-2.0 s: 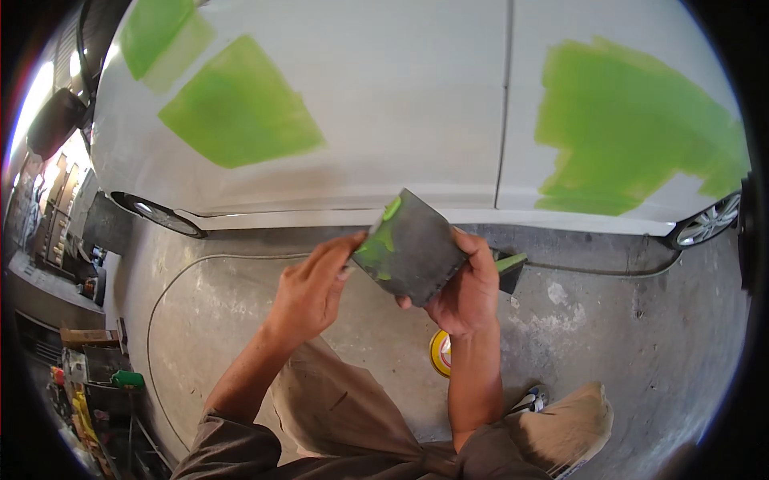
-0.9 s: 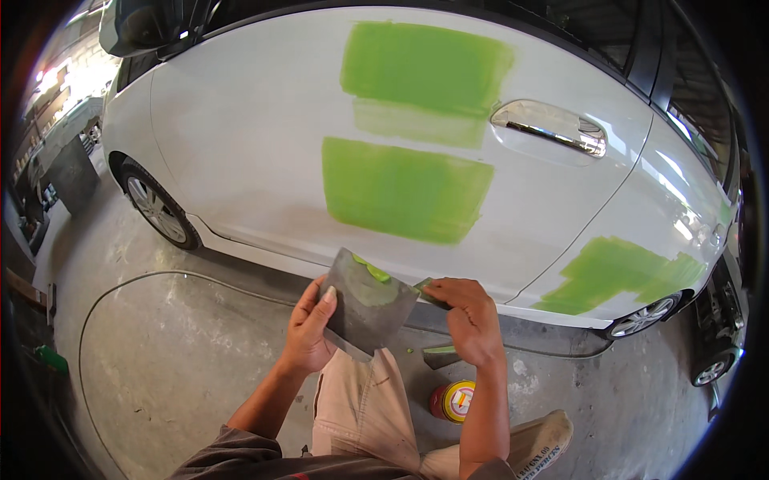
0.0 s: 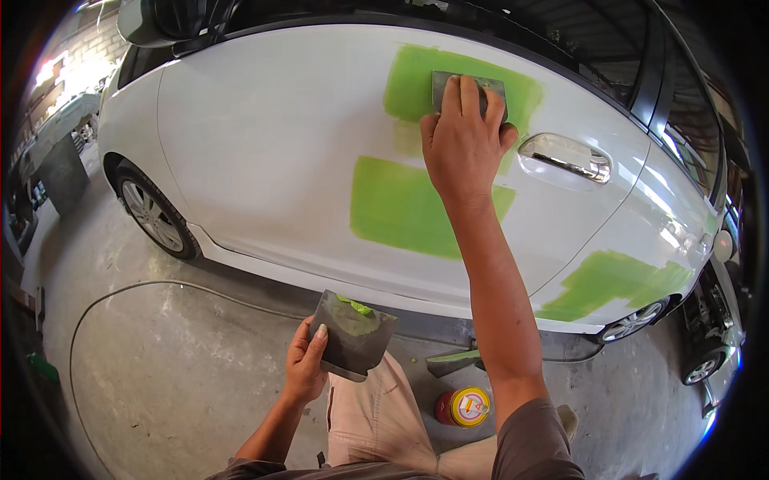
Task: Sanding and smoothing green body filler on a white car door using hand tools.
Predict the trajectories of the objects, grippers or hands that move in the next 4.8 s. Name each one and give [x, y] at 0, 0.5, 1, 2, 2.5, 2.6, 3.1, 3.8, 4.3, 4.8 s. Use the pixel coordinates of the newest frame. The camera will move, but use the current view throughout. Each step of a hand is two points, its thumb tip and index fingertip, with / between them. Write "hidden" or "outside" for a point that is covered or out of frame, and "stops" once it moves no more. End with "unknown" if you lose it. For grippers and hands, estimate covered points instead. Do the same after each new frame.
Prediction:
rectangular metal putty spreader with grip strip: [353, 335] [357, 336] [368, 328] [396, 343] [287, 215] [277, 140] hidden hidden hidden hidden
grey putty spreader with scalloped edge: [466, 96] [463, 108] [461, 80] [444, 322] [488, 200] [451, 158] [419, 65] [408, 148] [412, 63] [400, 143]
left hand: [320, 331]/[328, 315] [326, 331]/[335, 315] [336, 323]/[346, 307] [391, 344]/[398, 312] [275, 239]/[265, 209] [265, 177]/[247, 143] outside outside outside outside
right hand: [438, 126]/[456, 89] [438, 127]/[455, 92] [441, 111]/[455, 74] [482, 299]/[445, 297] [492, 226]/[483, 185] [465, 194]/[464, 143] [425, 89]/[424, 58] [406, 178]/[407, 131] [434, 83]/[425, 69] [415, 162]/[413, 125]

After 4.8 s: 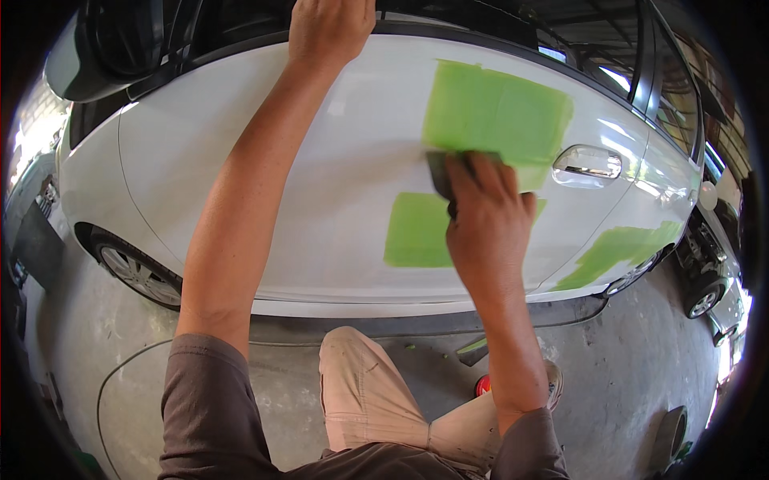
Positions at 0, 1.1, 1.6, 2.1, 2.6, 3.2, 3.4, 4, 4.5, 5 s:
grey putty spreader with scalloped edge: [451, 175] [482, 162] [470, 141] [511, 105] [504, 137] [511, 110] [496, 94] [497, 173] [524, 106] [508, 176]
right hand: [468, 193]/[465, 155] [494, 193]/[491, 145] [492, 167]/[482, 141] [526, 136]/[526, 100] [512, 168]/[513, 125] [522, 142]/[524, 102] [515, 121]/[514, 96] [506, 204]/[508, 162] [541, 134]/[538, 100] [514, 206]/[520, 162]

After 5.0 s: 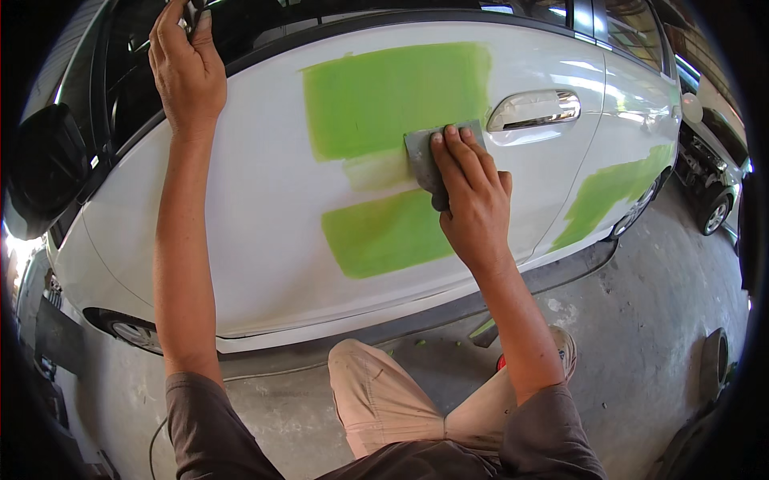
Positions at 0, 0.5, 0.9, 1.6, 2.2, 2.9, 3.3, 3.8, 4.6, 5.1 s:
rectangular metal putty spreader with grip strip: [193, 13] [196, 14] [188, 20] [411, 278] [385, 271] [364, 255] [196, 31] [179, 33] stops
grey putty spreader with scalloped edge: [435, 157] [426, 68] [429, 158] [519, 278] [523, 244] [533, 234] [442, 96] [449, 71] [447, 119] [450, 89]
left hand: [206, 16]/outside [208, 16]/outside [203, 17]/outside [354, 262]/[367, 228] [342, 280]/[351, 240] [326, 275]/[342, 243] [188, 75]/[177, 45] [180, 69]/[167, 50] stops
right hand: [455, 186]/[441, 138] [454, 91]/[435, 56] [448, 182]/[433, 139] [528, 320]/[510, 243] [524, 285]/[508, 246] [521, 264]/[527, 233] [472, 117]/[467, 73] [482, 94]/[470, 71] [474, 146]/[474, 98] [487, 112]/[467, 76]

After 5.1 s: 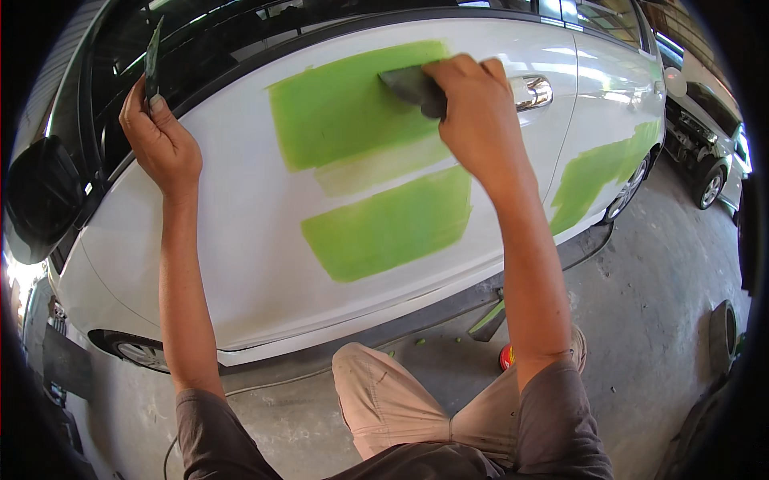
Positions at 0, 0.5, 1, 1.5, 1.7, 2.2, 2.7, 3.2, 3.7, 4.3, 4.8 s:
grey putty spreader with scalloped edge: [416, 89] [407, 165] [409, 118] [401, 137] [395, 153] [410, 126] [408, 126] [410, 112] [398, 146] [414, 106] [399, 145]
right hand: [455, 107]/[432, 74] [435, 184]/[428, 136] [428, 153]/[433, 100] [417, 173]/[425, 116] [421, 183]/[421, 130] [442, 147]/[433, 110] [434, 161]/[431, 112] [431, 150]/[437, 98] [418, 186]/[423, 126] [436, 138]/[442, 94] [428, 175]/[428, 125]

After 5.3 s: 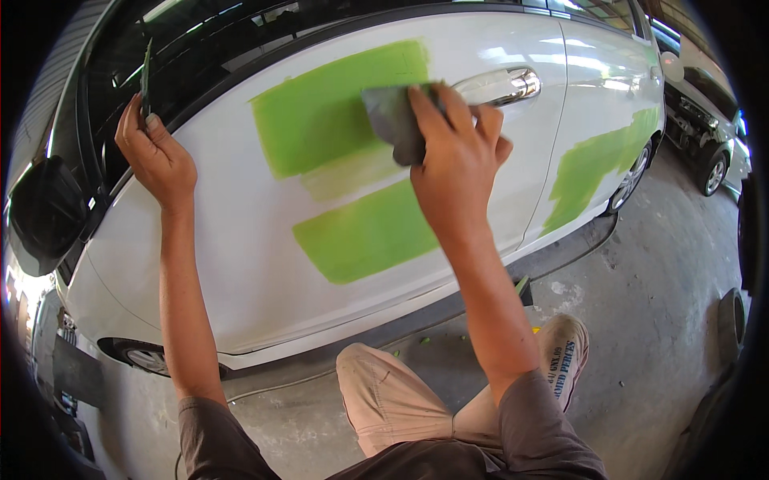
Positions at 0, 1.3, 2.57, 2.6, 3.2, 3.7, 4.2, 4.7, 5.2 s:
rectangular metal putty spreader with grip strip: [145, 83] [139, 91] [456, 350] [456, 352] [453, 352] [468, 341] [426, 332] [399, 355] [415, 346]
grey putty spreader with scalloped edge: [396, 121] [477, 288] [486, 333] [486, 333] [516, 322] [492, 347] [426, 342] [424, 343] [409, 384]
left hand: [154, 115]/[140, 97] [152, 115]/[137, 97] [434, 346]/[437, 332] [435, 348]/[438, 333] [431, 350]/[429, 339] [446, 341]/[444, 329] [424, 360]/[412, 338] [393, 364]/[382, 347] [400, 346]/[423, 333]
right hand: [429, 143]/[416, 102] [467, 307]/[465, 289] [504, 343]/[490, 331] [503, 345]/[487, 330] [526, 306]/[515, 306] [480, 323]/[481, 329] [428, 356]/[433, 334] [421, 347]/[423, 341] [414, 384]/[413, 360]

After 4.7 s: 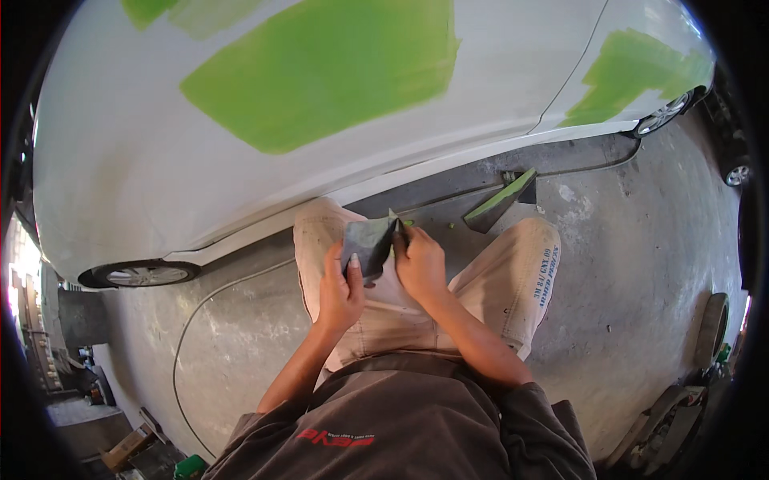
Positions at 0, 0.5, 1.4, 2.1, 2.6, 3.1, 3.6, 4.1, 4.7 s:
rectangular metal putty spreader with grip strip: [367, 246] [387, 237] [380, 229] [435, 218] [421, 251] [413, 235] [428, 209] [432, 200] [424, 211]
grey putty spreader with scalloped edge: [399, 233] [367, 296] [445, 221] [424, 250] [452, 226] [435, 242] [425, 254] [415, 253] [408, 252]
left hand: [357, 258]/[346, 234] [366, 235]/[399, 220] [379, 243]/[389, 234] [391, 217]/[445, 212] [400, 258]/[433, 211] [390, 274]/[427, 192] [395, 268]/[432, 199] [384, 260]/[421, 183] [400, 274]/[425, 191]
right hand: [395, 239]/[399, 230] [375, 296]/[375, 262] [439, 235]/[446, 212] [413, 269]/[432, 232] [441, 238]/[448, 215] [420, 253]/[433, 218] [417, 264]/[433, 222] [410, 265]/[425, 223] [417, 255]/[430, 218]

